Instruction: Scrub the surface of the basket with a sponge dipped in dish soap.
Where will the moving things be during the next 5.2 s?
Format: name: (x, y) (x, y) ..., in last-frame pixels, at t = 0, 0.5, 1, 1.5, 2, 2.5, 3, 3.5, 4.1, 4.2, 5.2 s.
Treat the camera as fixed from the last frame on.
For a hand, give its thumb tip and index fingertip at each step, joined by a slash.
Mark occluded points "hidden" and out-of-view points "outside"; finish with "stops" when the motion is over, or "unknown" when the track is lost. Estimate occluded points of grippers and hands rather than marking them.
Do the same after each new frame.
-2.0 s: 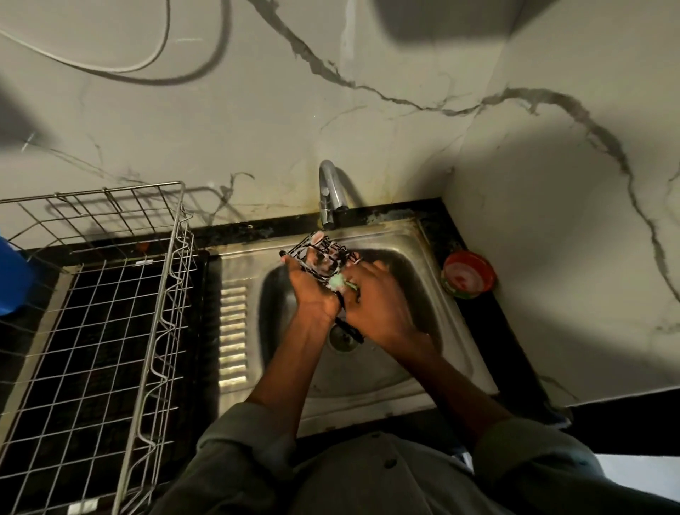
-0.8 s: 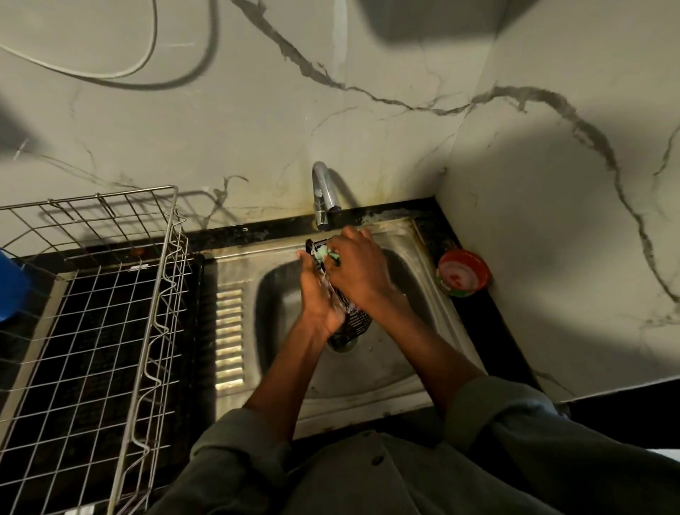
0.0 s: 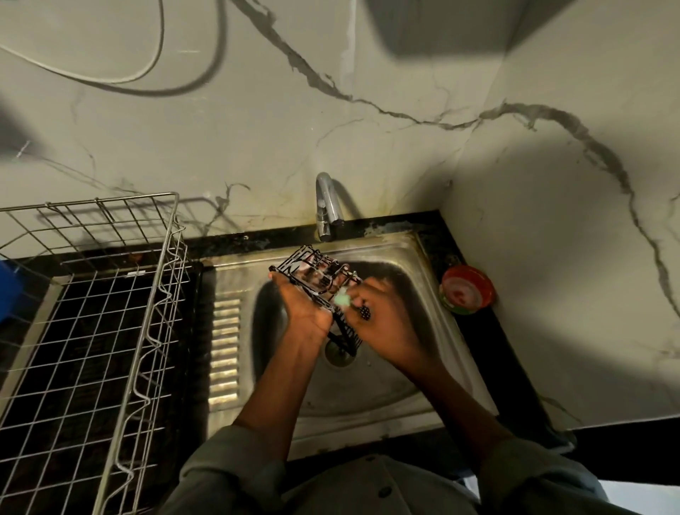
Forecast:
black wire basket: (321, 287) (330, 298) (325, 301) (337, 304) (333, 297) (313, 296) (317, 314) (337, 295) (337, 294) (338, 292) (333, 298)
soapy green sponge: (341, 299) (349, 285) (323, 269) (320, 249) (328, 245) (319, 313) (343, 302) (355, 259) (338, 256) (337, 255) (342, 280)
left hand: (276, 270)/(317, 258) (279, 265)/(326, 262) (287, 260)/(332, 265) (315, 263)/(348, 266) (292, 261)/(342, 264) (274, 273)/(319, 271) (258, 294)/(292, 277) (305, 267)/(335, 274) (292, 275)/(281, 291) (289, 266)/(283, 273) (306, 279)/(312, 279)
right hand: (346, 309)/(343, 299) (355, 291)/(355, 283) (331, 270)/(331, 274) (324, 253)/(323, 247) (334, 243)/(333, 237) (323, 326)/(325, 314) (351, 315)/(349, 302) (357, 269)/(351, 259) (343, 260)/(336, 254) (341, 259)/(334, 252) (345, 300)/(337, 281)

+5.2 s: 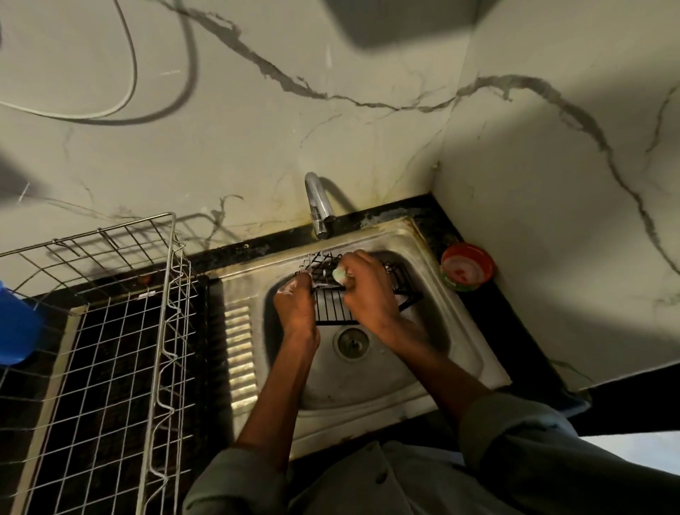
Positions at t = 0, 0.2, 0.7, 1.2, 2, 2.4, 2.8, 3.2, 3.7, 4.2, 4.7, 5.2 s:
black wire basket: (335, 292) (349, 293) (350, 287) (344, 298) (330, 301) (339, 295) (347, 298) (341, 300) (343, 287) (350, 288) (357, 294) (346, 282)
soapy green sponge: (340, 274) (373, 280) (397, 280) (343, 275) (321, 288) (334, 268) (345, 279) (343, 291) (374, 271) (398, 274) (363, 262) (347, 289)
left hand: (306, 278)/(313, 277) (306, 281)/(311, 281) (303, 285)/(306, 282) (310, 289)/(318, 288) (290, 269)/(315, 290) (292, 270)/(313, 284) (295, 282)/(308, 285) (298, 276)/(305, 281) (297, 272)/(298, 277) (298, 275)/(301, 281) (311, 275)/(314, 277) (305, 273)/(309, 274)
right hand: (346, 292)/(336, 275) (384, 285)/(376, 273) (406, 292)/(398, 277) (351, 286)/(345, 269) (327, 290)/(318, 275) (346, 266)/(340, 253) (356, 282)/(351, 265) (358, 294)/(348, 276) (388, 281)/(386, 261) (409, 290)/(406, 267) (377, 270)/(365, 259) (359, 295)/(348, 283)

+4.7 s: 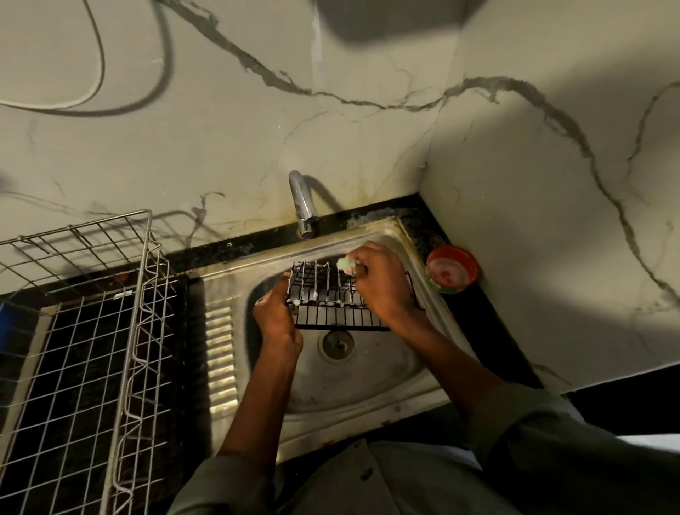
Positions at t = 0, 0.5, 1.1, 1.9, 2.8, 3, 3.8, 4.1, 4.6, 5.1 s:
black wire basket: (340, 296) (329, 284) (339, 295) (330, 294) (330, 294) (327, 294) (327, 291) (330, 293) (330, 312) (328, 316)
soapy green sponge: (346, 264) (329, 292) (372, 267) (333, 266) (391, 281) (342, 289) (373, 249) (338, 268) (316, 278) (310, 285)
left hand: (294, 277)/(296, 279) (287, 275)/(291, 276) (291, 276)/(294, 278) (289, 278)/(292, 283) (273, 281)/(275, 284) (278, 281)/(283, 288) (262, 294)/(290, 294) (305, 269)/(333, 269) (281, 277)/(316, 264) (277, 274)/(321, 263)
right hand: (360, 273)/(348, 262) (342, 298)/(331, 286) (383, 280)/(376, 257) (343, 282)/(336, 254) (406, 297)/(401, 276) (355, 305)/(345, 279) (373, 261)/(363, 249) (343, 270)/(331, 262) (324, 282)/(313, 268) (313, 289)/(305, 282)

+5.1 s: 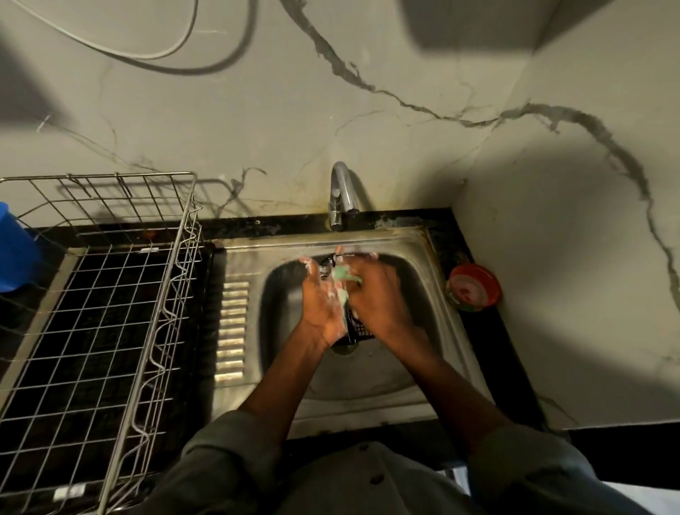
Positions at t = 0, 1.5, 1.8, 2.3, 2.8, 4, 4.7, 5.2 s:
black wire basket: (351, 308) (336, 294) (344, 296) (340, 277) (330, 278) (331, 286) (333, 289) (330, 281)
soapy green sponge: (341, 274) (320, 271) (328, 248) (355, 244) (352, 292) (339, 246) (336, 229) (355, 259)
left hand: (309, 257)/(353, 255) (297, 246)/(350, 247) (322, 243)/(354, 248) (310, 245)/(348, 248) (297, 241)/(337, 242) (293, 241)/(337, 245) (307, 250)/(349, 252) (297, 237)/(337, 239)
right hand: (343, 279)/(337, 271) (329, 274)/(320, 257) (337, 249)/(327, 236) (364, 252)/(363, 239) (361, 303)/(351, 291) (350, 253)/(348, 242) (335, 233)/(335, 225) (358, 262)/(354, 251)

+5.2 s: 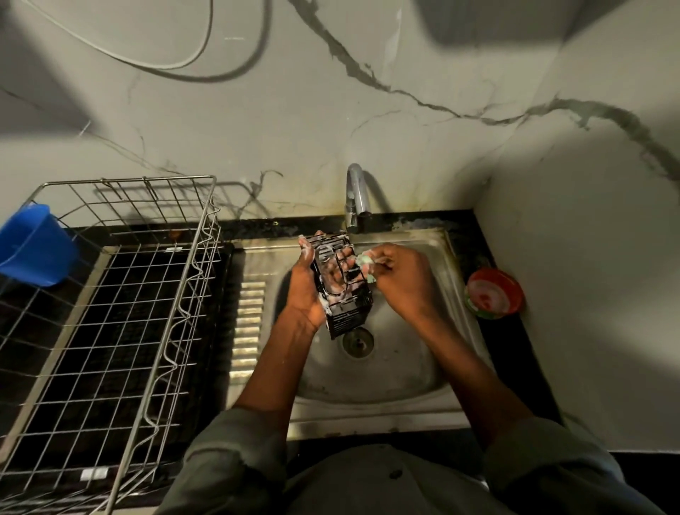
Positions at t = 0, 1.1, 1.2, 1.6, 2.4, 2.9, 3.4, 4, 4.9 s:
black wire basket: (340, 284) (347, 295) (339, 292) (332, 283) (339, 299) (355, 290) (370, 287) (370, 295) (358, 278)
soapy green sponge: (365, 262) (376, 280) (351, 285) (339, 294) (351, 279) (383, 263) (392, 255) (397, 246) (384, 267)
left hand: (309, 240)/(349, 242) (305, 250)/(348, 252) (304, 248)/(347, 250) (292, 254)/(322, 245) (298, 257)/(327, 251) (299, 254)/(331, 246) (337, 253)/(348, 265) (322, 268)/(336, 276) (318, 256)/(329, 271)
right hand: (368, 266)/(365, 255) (393, 290)/(384, 272) (362, 296)/(348, 274) (348, 304)/(341, 291) (362, 293)/(357, 272) (385, 268)/(381, 255) (392, 256)/(391, 249) (407, 247)/(400, 247) (400, 274)/(392, 260)

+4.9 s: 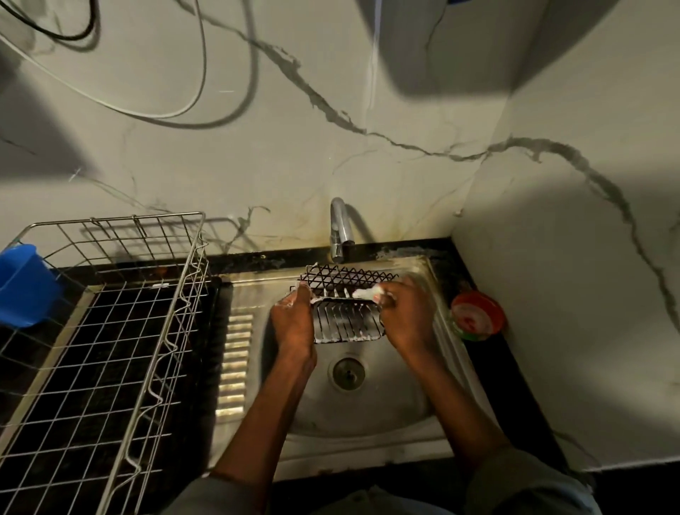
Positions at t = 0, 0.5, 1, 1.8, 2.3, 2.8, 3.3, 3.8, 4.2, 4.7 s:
black wire basket: (344, 304) (351, 314) (379, 310) (347, 325) (351, 322) (340, 322) (331, 320) (338, 312) stops
soapy green sponge: (370, 293) (361, 300) (322, 294) (343, 273) (353, 273) (342, 284) (344, 284) (349, 273) (360, 279) (362, 279)
left hand: (305, 284)/(316, 298) (308, 292)/(313, 296) (317, 296)/(322, 294) (316, 294)/(315, 302) (316, 285)/(318, 295) (298, 296)/(297, 302) (288, 296)/(284, 303) (300, 277)/(299, 286) (289, 275)/(285, 284) (283, 280)/(287, 284)
right hand: (385, 299)/(377, 286) (373, 309)/(363, 291) (337, 309)/(324, 289) (349, 280)/(347, 268) (360, 278)/(360, 266) (348, 283)/(347, 279) (355, 286)/(350, 280) (364, 281)/(356, 268) (370, 286)/(368, 272) (372, 282)/(370, 279)

